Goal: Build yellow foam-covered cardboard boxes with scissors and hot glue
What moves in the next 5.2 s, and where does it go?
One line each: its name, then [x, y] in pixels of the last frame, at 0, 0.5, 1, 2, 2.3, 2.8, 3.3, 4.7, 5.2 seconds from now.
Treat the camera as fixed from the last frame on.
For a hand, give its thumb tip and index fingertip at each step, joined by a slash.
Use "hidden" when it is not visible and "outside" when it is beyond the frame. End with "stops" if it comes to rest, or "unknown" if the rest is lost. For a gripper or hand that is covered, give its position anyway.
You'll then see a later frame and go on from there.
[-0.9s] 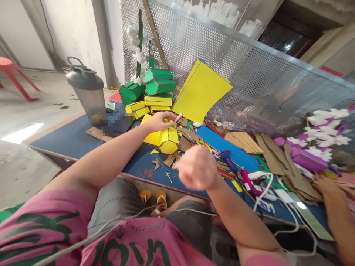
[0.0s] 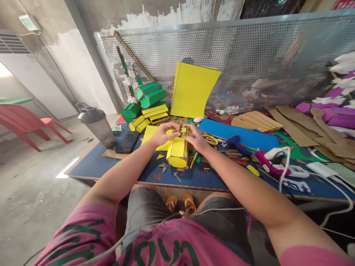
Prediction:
yellow foam-covered box with cardboard tab: [178, 149] [180, 153] [188, 150] [179, 122] [178, 122] [178, 123] [183, 121] [175, 120] [178, 119]
square brown cardboard piece: [189, 143] [189, 143] [189, 143] [189, 143] [189, 143] [189, 143] [189, 143] [192, 131] [188, 130]
left hand: [181, 135]/[179, 130] [183, 137]/[184, 133] [180, 136]/[186, 130] [168, 123]/[168, 116] [169, 122]/[167, 116] [163, 118]/[168, 114] [169, 123]/[170, 113] [161, 117]/[162, 116] [165, 119]/[166, 112]
right hand: [182, 135]/[182, 127] [182, 133]/[183, 130] [189, 127]/[186, 125] [202, 118]/[191, 120] [195, 123]/[190, 120] [193, 122]/[187, 123] [201, 117]/[194, 125] [198, 125]/[197, 126] [200, 118]/[201, 120]

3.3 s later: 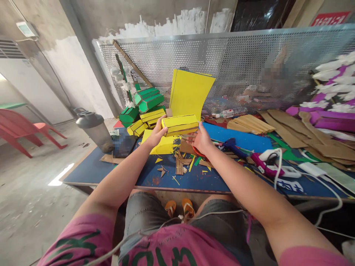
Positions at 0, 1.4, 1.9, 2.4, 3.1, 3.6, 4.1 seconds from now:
yellow foam-covered box with cardboard tab: [180, 125] [172, 124] [176, 123] [178, 122] stops
square brown cardboard piece: [188, 146] [189, 134] [186, 134] [185, 135] [183, 135] [186, 134] [187, 133]
left hand: [167, 127]/[168, 117] [159, 121]/[160, 120] [163, 123]/[164, 116] [171, 129]/[167, 120] [172, 129]/[168, 119] [177, 133]/[171, 117] [178, 135]/[171, 117]
right hand: [198, 120]/[191, 128] [195, 129]/[194, 129] [197, 122]/[198, 124] [195, 124]/[196, 125] [194, 125]/[197, 121] stops

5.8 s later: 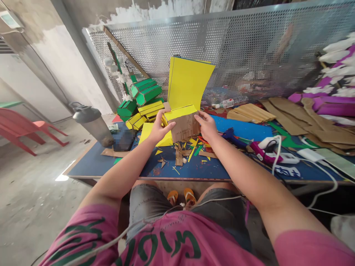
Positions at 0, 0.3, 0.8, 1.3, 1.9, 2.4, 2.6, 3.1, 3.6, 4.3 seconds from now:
yellow foam-covered box with cardboard tab: [180, 114] [180, 114] [167, 118] [159, 130] stops
square brown cardboard piece: [185, 128] [185, 128] [188, 127] [175, 116] [165, 105] [153, 95] [152, 94] [161, 97] stops
red-handled scissors: [204, 141] [204, 141] [204, 141] [204, 141] [204, 138] [189, 126] [184, 131] [182, 131] [181, 130] [179, 132]
left hand: [175, 123]/[169, 112] [172, 121]/[169, 113] [168, 123]/[166, 114] [171, 118]/[171, 117] [165, 110]/[161, 110] [156, 106]/[154, 108] [156, 106]/[155, 108] [164, 110]/[163, 111] [164, 110]/[164, 112] [165, 110]/[161, 118]
right hand: [194, 115]/[195, 111] [194, 115]/[195, 112] [199, 111]/[199, 108] [196, 120]/[197, 122] [206, 139]/[204, 133] [186, 130]/[192, 130] [177, 135]/[186, 135] unknown

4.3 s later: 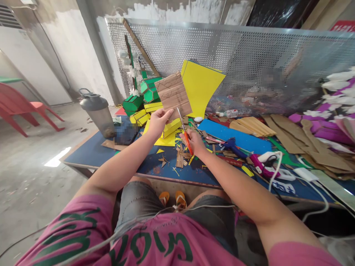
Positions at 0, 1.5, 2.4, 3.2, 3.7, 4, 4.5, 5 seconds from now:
square brown cardboard piece: [174, 96] [175, 99] [179, 102] [175, 106] [180, 109] [180, 109] [180, 108] [176, 112]
left hand: [174, 110]/[168, 118] [175, 110]/[172, 117] [179, 114]/[175, 121] [172, 108]/[172, 119] [179, 113]/[179, 121] [179, 113]/[180, 120] [179, 112]/[177, 122] [170, 108]/[175, 110]

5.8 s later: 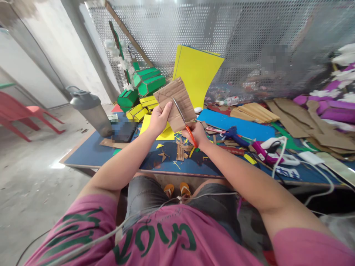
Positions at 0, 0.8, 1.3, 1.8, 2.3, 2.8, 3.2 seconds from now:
square brown cardboard piece: [175, 104] [179, 103] [190, 101] [165, 82] [167, 82] stops
red-handled scissors: [186, 125] [202, 112] [208, 109] [188, 124] stops
left hand: [171, 102]/[175, 103] [170, 110]/[175, 105] [185, 116]/[181, 118] [170, 101]/[165, 108] [174, 104]/[170, 109] stops
right hand: [181, 132]/[186, 135] [196, 113]/[188, 119] [194, 112]/[196, 114] [177, 129]/[186, 132] [177, 128]/[185, 131] [176, 127]/[187, 131] [177, 128]/[189, 131]

